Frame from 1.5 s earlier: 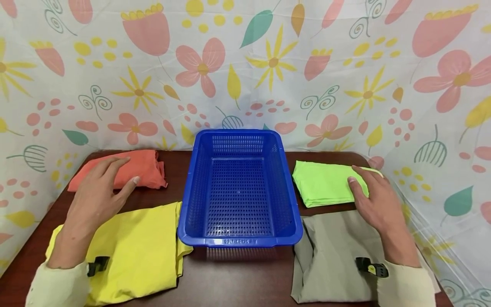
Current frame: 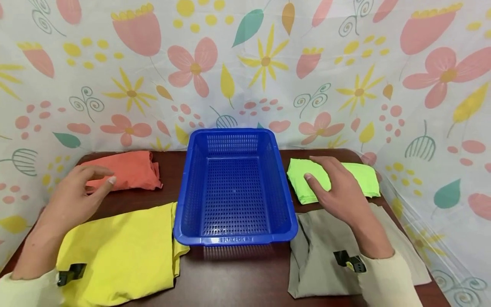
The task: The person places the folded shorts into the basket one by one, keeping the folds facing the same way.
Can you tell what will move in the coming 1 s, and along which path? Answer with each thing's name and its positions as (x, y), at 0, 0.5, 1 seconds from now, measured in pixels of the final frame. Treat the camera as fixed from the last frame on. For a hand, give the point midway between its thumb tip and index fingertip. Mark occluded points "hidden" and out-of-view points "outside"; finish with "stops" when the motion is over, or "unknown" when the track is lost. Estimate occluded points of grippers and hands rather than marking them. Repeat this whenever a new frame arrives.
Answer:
left hand: (122, 180) (103, 169) (93, 154)
right hand: (315, 168) (281, 152) (237, 131)

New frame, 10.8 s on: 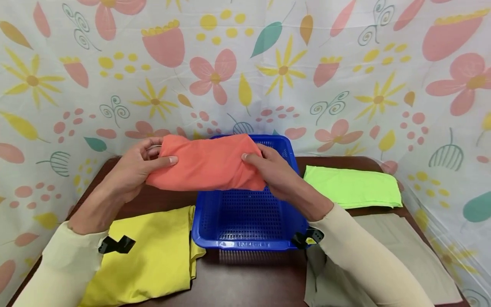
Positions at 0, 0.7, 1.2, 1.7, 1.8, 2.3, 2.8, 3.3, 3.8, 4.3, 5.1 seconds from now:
folded coral shorts: (207, 163) (232, 170) (239, 175) (243, 176) (243, 177) (248, 181) (248, 183) (248, 187) (246, 190) stops
left hand: (182, 151) (202, 158) (208, 163) (213, 166) (214, 166) (220, 172) (226, 176) (229, 178) (232, 179) (236, 180) (238, 182)
right hand: (247, 154) (273, 160) (281, 165) (283, 166) (283, 167) (287, 173) (290, 171) (279, 177) (275, 181) (278, 181) (278, 183)

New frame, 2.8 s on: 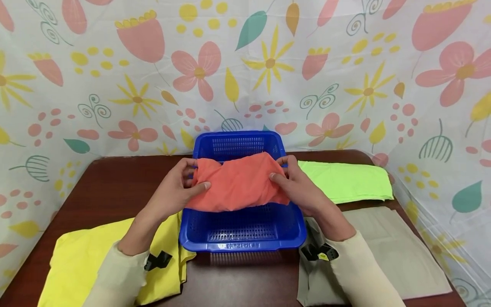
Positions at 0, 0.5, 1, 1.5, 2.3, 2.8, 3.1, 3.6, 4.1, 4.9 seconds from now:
folded coral shorts: (237, 182) (236, 186) (235, 189) (235, 192) (236, 193) (238, 193) (238, 194) (238, 196) (238, 197) (242, 199)
left hand: (214, 175) (217, 178) (220, 178) (224, 179) (227, 182) (230, 191) (228, 195) (227, 203) (227, 204) (230, 198)
right hand: (281, 168) (269, 175) (265, 179) (268, 179) (269, 181) (266, 188) (266, 191) (268, 198) (265, 198) (273, 187)

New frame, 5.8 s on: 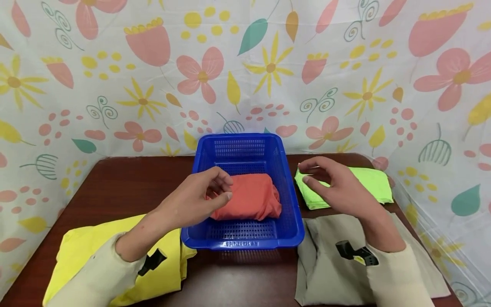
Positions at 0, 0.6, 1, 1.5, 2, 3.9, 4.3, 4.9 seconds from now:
left hand: (240, 191) (274, 190) (302, 186) (322, 174) (339, 164) (330, 165) (331, 168) (333, 168)
right hand: (308, 175) (357, 171) (383, 167) (392, 166) (397, 165) (398, 174) (392, 173) unknown

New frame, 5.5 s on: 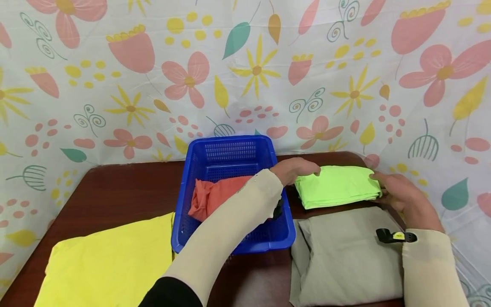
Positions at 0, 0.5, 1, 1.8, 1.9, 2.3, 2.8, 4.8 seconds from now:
folded neon green shorts: (338, 186) (338, 186) (341, 187) (343, 185) (343, 184) (345, 185) (349, 183) (339, 166)
left hand: (324, 169) (323, 170) (324, 172) (325, 177) (325, 177) (327, 174) (329, 172) (312, 161)

